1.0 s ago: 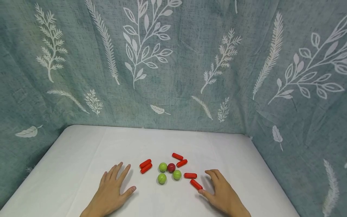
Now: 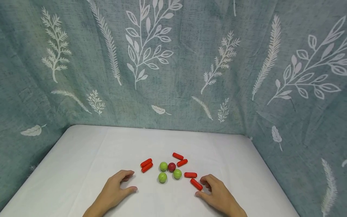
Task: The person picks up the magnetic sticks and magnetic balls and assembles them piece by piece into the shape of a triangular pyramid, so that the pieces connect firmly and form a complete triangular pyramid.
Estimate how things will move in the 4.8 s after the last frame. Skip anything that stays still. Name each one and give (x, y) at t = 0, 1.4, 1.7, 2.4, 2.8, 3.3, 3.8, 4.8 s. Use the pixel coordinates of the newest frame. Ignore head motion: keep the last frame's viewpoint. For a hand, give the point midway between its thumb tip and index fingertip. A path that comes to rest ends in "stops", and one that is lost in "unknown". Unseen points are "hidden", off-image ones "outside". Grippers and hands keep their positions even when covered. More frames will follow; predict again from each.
red magnetic stick: (196, 184) (193, 187) (191, 187) (188, 189) (187, 189) (186, 190) stops
green magnetic ball: (163, 178) (163, 178) (163, 178) (163, 178) (163, 177) (164, 179) (168, 184) (171, 187)
left hand: (142, 178) (158, 179) (161, 179) (167, 176) (169, 176) (170, 177) (174, 181) (177, 184)
right hand: (200, 184) (196, 185) (194, 185) (191, 187) (190, 187) (189, 188) stops

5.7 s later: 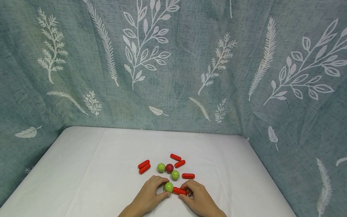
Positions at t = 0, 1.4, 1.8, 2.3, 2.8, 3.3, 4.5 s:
red magnetic stick: (179, 192) (173, 201) stops
left hand: (175, 184) (175, 184) (175, 184) (172, 184) (158, 180) (147, 171) (151, 167)
right hand: (182, 190) (176, 185) stops

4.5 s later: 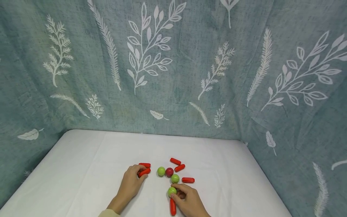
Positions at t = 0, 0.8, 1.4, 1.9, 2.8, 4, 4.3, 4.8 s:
red magnetic stick: (144, 173) (147, 180) (153, 189) (155, 192) (161, 196) stops
left hand: (152, 170) (155, 177) (160, 185) (163, 189) (169, 194) stops

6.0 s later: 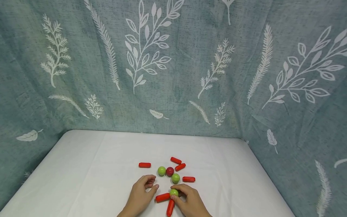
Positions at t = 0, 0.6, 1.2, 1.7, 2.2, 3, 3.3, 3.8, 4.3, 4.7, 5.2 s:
green magnetic ball: (162, 171) (162, 171) (162, 171) (162, 171) (162, 171) (161, 172) (160, 173) (159, 175) (156, 180) (152, 187) (151, 194)
left hand: (162, 178) (163, 173) (165, 170) (167, 169) (168, 168) (168, 168) (168, 169) (167, 172) (163, 177) (161, 183) (160, 190)

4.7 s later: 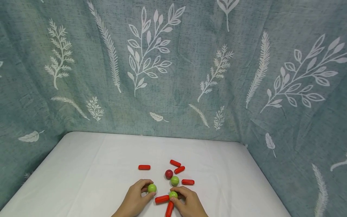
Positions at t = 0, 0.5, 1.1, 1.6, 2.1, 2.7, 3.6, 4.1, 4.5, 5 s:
green magnetic ball: (173, 196) (173, 195) (174, 196) (173, 196) (174, 195) (174, 197) (174, 201) (176, 202) (178, 205) (178, 205)
green magnetic ball: (152, 189) (150, 195) (150, 197) (151, 197) (151, 197) (151, 195) (152, 193) (154, 192) (158, 193) (159, 192)
left hand: (160, 185) (159, 192) (160, 194) (159, 194) (159, 195) (159, 193) (160, 189) (162, 189) (166, 189) (166, 189)

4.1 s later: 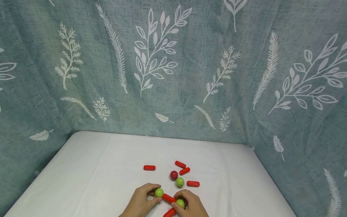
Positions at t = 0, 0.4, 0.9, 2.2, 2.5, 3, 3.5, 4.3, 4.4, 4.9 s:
red magnetic stick: (150, 168) (150, 168) (150, 168) (150, 168) (150, 168) (150, 168) (150, 168) (149, 169) (150, 171) (149, 181)
left hand: (167, 190) (171, 190) (171, 190) (149, 170) (150, 167) (152, 165) (153, 165) (153, 168) (153, 169) (153, 179)

